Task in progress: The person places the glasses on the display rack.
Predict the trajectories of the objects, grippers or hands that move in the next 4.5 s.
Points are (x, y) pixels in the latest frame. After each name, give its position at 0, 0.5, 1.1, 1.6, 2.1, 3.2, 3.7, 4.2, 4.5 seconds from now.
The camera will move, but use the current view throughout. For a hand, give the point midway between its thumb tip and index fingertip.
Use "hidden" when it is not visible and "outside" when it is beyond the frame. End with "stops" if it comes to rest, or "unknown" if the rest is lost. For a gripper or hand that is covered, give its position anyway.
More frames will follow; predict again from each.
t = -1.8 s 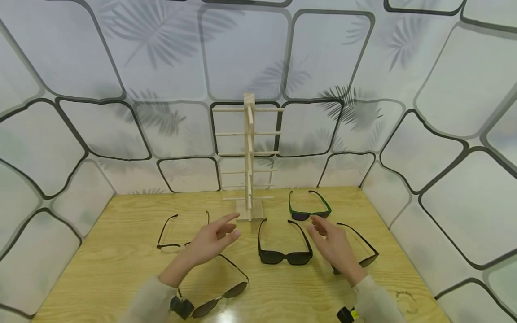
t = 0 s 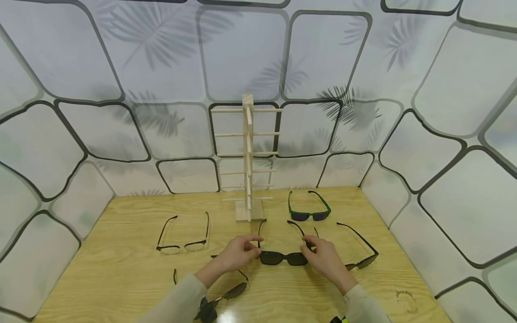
thick black-framed sunglasses: (284, 257) (285, 256) (284, 252) (283, 245) (277, 238) (253, 219) (249, 212) (250, 207) (250, 205)
left hand: (262, 245) (261, 245) (260, 239) (257, 232) (249, 226) (227, 207) (224, 200) (225, 196) (225, 194)
right hand: (301, 241) (302, 240) (301, 233) (303, 227) (296, 218) (273, 203) (269, 198) (269, 193) (269, 191)

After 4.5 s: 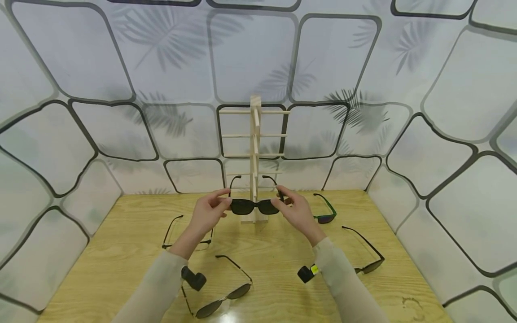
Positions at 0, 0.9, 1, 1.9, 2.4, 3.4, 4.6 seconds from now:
left hand: (231, 194) (230, 194) (230, 194) (230, 195) (230, 194) (229, 195) (193, 242)
right hand: (274, 193) (272, 193) (272, 193) (271, 193) (271, 194) (273, 193) (264, 227)

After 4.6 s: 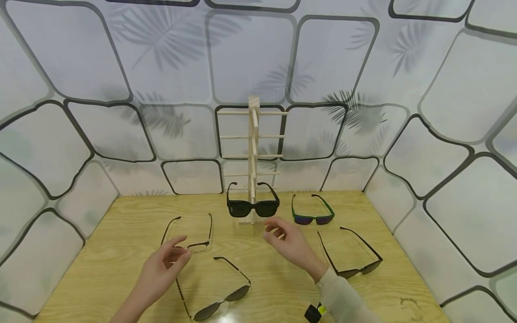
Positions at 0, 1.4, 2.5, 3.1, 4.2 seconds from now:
thin metal-framed sunglasses: (223, 301) (223, 301) (221, 303) (219, 288) (226, 252)
left hand: (190, 244) (186, 288) (191, 299) (186, 278) (195, 237)
right hand: (262, 229) (240, 268) (239, 278) (240, 265) (254, 231)

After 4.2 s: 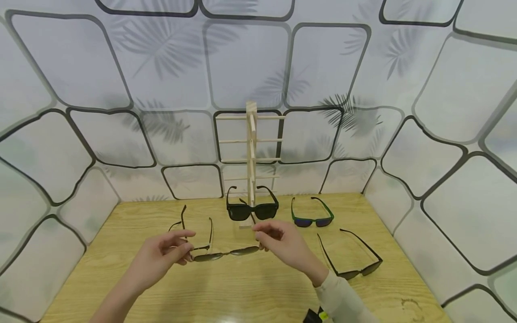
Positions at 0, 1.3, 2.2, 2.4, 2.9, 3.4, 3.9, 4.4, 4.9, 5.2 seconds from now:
thin metal-framed sunglasses: (226, 254) (248, 219) (251, 210) (251, 208) (251, 202) (252, 199) stops
left hand: (195, 239) (217, 205) (225, 196) (226, 195) (226, 190) (229, 188) stops
right hand: (253, 233) (274, 205) (277, 195) (277, 193) (277, 188) stops

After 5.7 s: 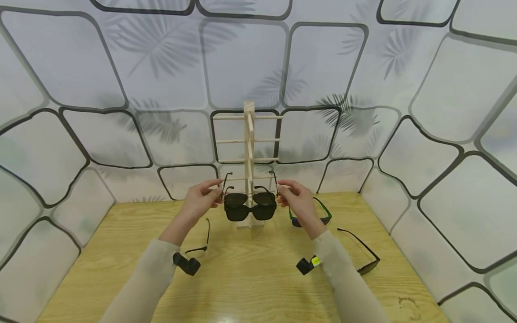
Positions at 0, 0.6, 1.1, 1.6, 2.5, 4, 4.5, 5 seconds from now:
clear-lens half-rim eyeglasses: (186, 251) (186, 251) (186, 251) (186, 251) (186, 251) (184, 253) (181, 247) (178, 233)
left hand: (222, 184) (212, 197) (196, 213) (169, 222) (157, 238) (165, 246) (161, 241) (156, 226)
right hand: (278, 184) (275, 196) (252, 219) (227, 234) (208, 242) (202, 248) (202, 240) (201, 223)

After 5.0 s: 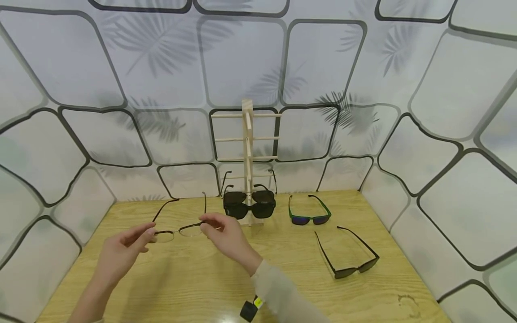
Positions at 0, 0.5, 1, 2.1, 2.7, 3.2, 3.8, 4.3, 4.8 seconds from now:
clear-lens half-rim eyeglasses: (176, 231) (183, 218) (199, 207) (232, 193) (242, 185) (244, 181) (247, 177) stops
left hand: (156, 225) (162, 210) (176, 199) (211, 184) (220, 177) (221, 173) (226, 169) stops
right hand: (200, 221) (209, 209) (226, 197) (259, 185) (266, 177) (268, 172) stops

